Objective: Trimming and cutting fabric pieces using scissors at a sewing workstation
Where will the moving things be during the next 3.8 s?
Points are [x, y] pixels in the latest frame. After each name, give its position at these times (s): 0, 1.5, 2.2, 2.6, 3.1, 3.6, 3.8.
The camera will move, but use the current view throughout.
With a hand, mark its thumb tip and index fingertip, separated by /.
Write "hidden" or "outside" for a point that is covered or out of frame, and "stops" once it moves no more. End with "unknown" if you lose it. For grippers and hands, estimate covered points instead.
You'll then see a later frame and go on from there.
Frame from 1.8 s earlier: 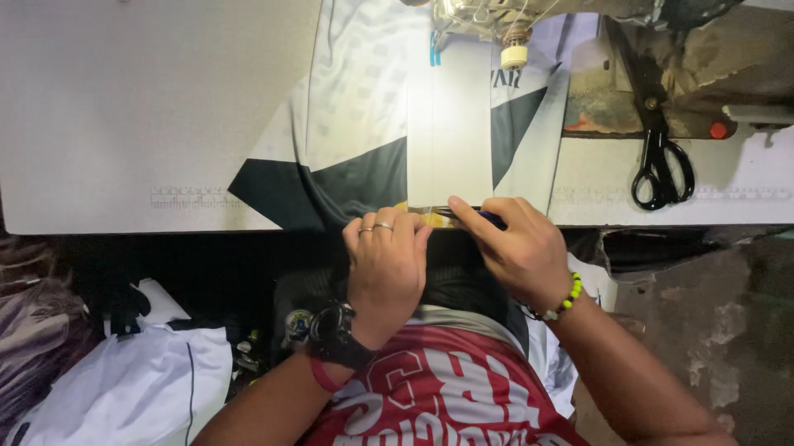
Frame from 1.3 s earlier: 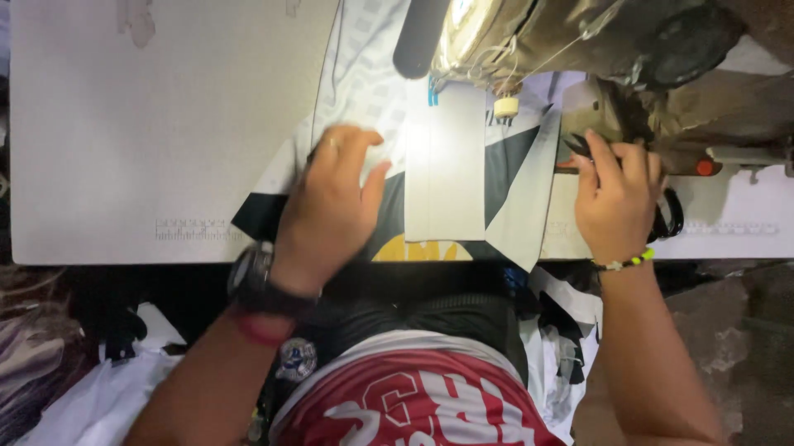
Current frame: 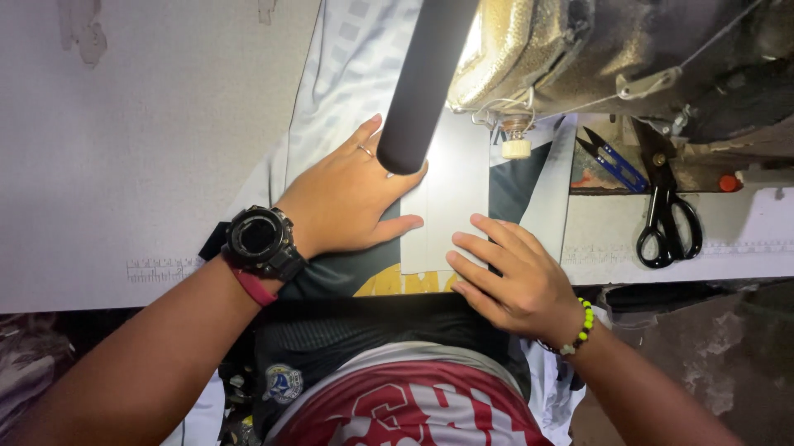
white and dark green jersey panel with white placket strip: [403, 167] [381, 142] [381, 123] [379, 82] [375, 10] outside outside
left hand: [421, 224]/[416, 178] [420, 224]/[409, 168] [419, 222]/[412, 157] [416, 185]/[408, 122] [416, 122]/[411, 53] [416, 92]/[436, 8] [415, 72]/outside
right hand: [454, 283]/[452, 260] [452, 285]/[447, 265] [451, 277]/[450, 257] [450, 245]/[450, 221] [455, 186]/[459, 167] [709, 188]/[775, 162] [730, 198]/[759, 179]

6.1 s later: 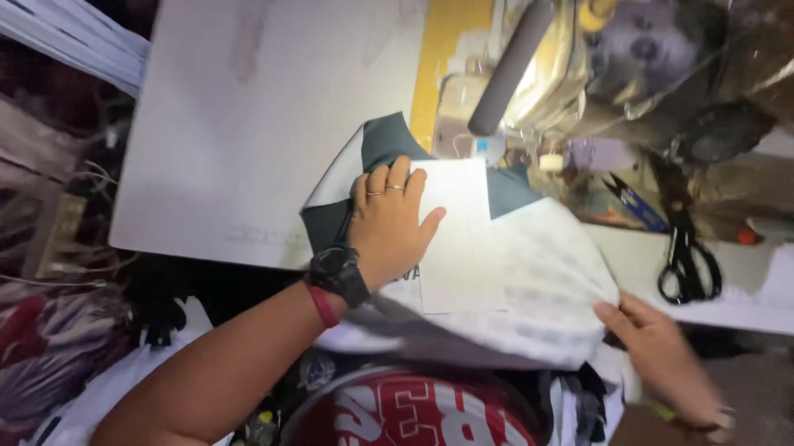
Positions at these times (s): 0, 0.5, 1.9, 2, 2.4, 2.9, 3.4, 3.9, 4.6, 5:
white and dark green jersey panel with white placket strip: [465, 266] [473, 251] [468, 237] [466, 236] [467, 230] stops
left hand: [438, 212]/[415, 186] [454, 223]/[437, 181] [473, 257]/[470, 205] [469, 262]/[471, 188] [463, 249]/[470, 167] [470, 240]/[474, 158] [471, 240]/[480, 149] [468, 242]/[477, 160] [458, 271]/[463, 195] [450, 293]/[475, 237]
right hand: [604, 310]/[599, 311] [566, 197]/[585, 189] [464, 254]/[476, 210] [464, 255]/[475, 209] [467, 236]/[478, 185] [471, 229]/[481, 179] [742, 238]/[793, 222] [737, 253]/[752, 233] [470, 276]/[495, 220] [472, 258]/[493, 228]

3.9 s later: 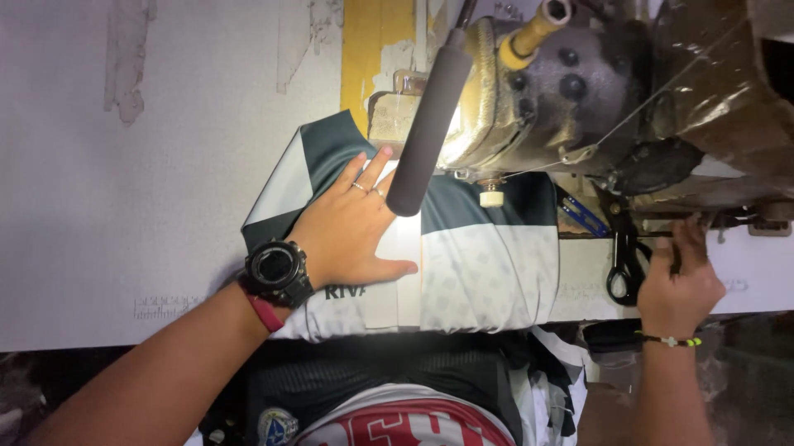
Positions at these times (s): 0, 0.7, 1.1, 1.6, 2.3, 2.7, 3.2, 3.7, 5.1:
white and dark green jersey panel with white placket strip: [416, 251] [409, 260] [412, 256] [403, 256] [405, 252] [405, 250] [406, 247] [412, 252] [397, 242]
left hand: [416, 271]/[414, 181] [408, 305]/[403, 222] [403, 331]/[421, 267] [362, 299]/[347, 224] [420, 314]/[430, 255] [413, 265]/[406, 260] [410, 262]/[399, 232] [411, 265]/[408, 217] [394, 213]/[410, 169]
right hand: [671, 243]/[682, 223] [421, 308]/[441, 245] [421, 292]/[439, 255] [426, 322]/[419, 290] [451, 247]/[438, 243] [416, 308]/[417, 282] [424, 319]/[422, 304] [427, 320]/[425, 307] [425, 269]/[421, 258]

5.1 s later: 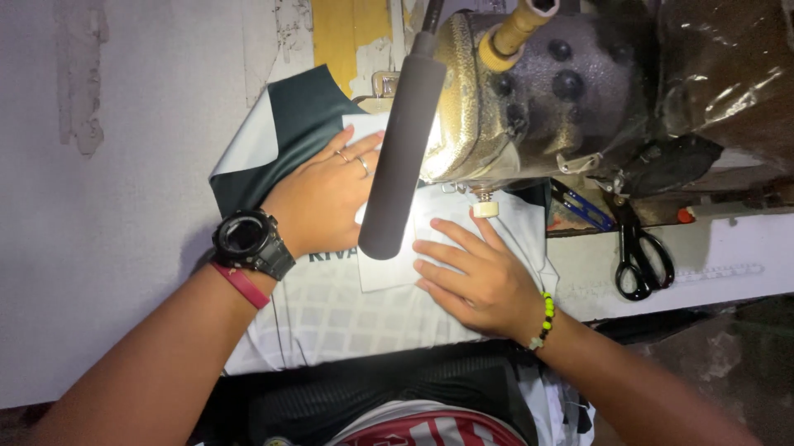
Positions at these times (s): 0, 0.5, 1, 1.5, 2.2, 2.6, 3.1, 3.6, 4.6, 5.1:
white and dark green jersey panel with white placket strip: [391, 254] [394, 244] [396, 242] [398, 245] [385, 239] [382, 233] [377, 225] [387, 220] [382, 221] [387, 226]
left hand: [386, 222]/[398, 173] [404, 267]/[405, 227] [406, 264]/[409, 239] [409, 271]/[399, 247] [401, 243]/[406, 214] [399, 220]/[407, 191] [391, 195]/[397, 169] [401, 191]/[389, 174] [405, 206]/[395, 155] [414, 217]/[388, 124]
right hand: [422, 282]/[417, 270] [423, 271]/[421, 251] [422, 270]/[429, 244] [422, 269]/[418, 249] [420, 262]/[415, 236] [420, 241]/[415, 216] [451, 221]/[446, 202] [693, 229]/[721, 200] unknown

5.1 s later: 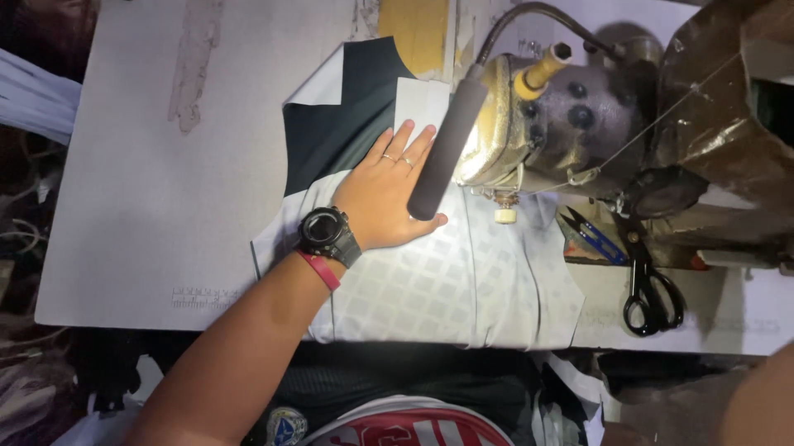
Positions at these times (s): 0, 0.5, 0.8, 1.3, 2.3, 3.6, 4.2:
white and dark green jersey panel with white placket strip: [416, 229] [414, 276] [406, 282] [399, 284] [408, 299] [443, 427] [485, 336]
blue thread snips: [594, 237] [594, 237] [591, 236] [480, 318] [530, 324] [556, 270] [552, 256]
left hand: [440, 224]/[429, 143] [415, 340]/[411, 256] [433, 294]/[407, 279] [421, 273]/[415, 284] [402, 283]/[389, 253] [437, 424]/[450, 419] [453, 327]/[457, 260]

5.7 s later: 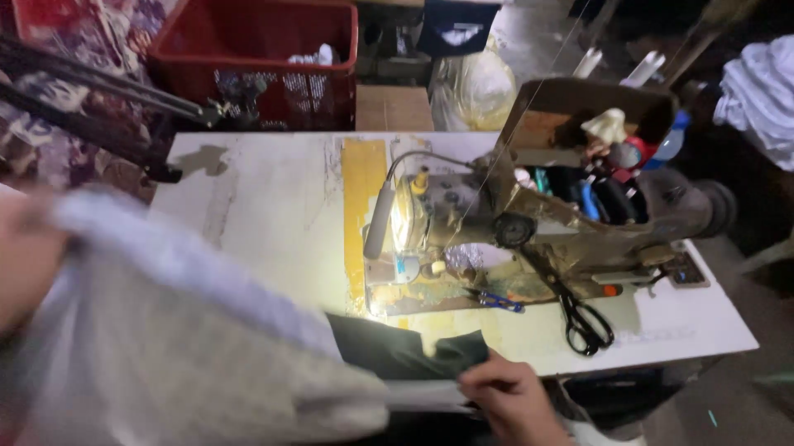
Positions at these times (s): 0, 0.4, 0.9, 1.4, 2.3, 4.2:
white and dark green jersey panel with white placket strip: [236, 341] [295, 239] [274, 279] stops
blue thread snips: [496, 300] [496, 300] [496, 300] [482, 317] [382, 322] [487, 284]
left hand: [73, 224]/[84, 224] [312, 244]/[297, 217] [283, 330]/[279, 338] [333, 374]/[299, 361] [306, 370]/[296, 365] unknown
right hand: [466, 389]/[465, 381] [421, 404]/[410, 395] [450, 341]/[446, 319] [473, 325]/[474, 313] [382, 336]/[382, 323] [487, 301]/[497, 280]

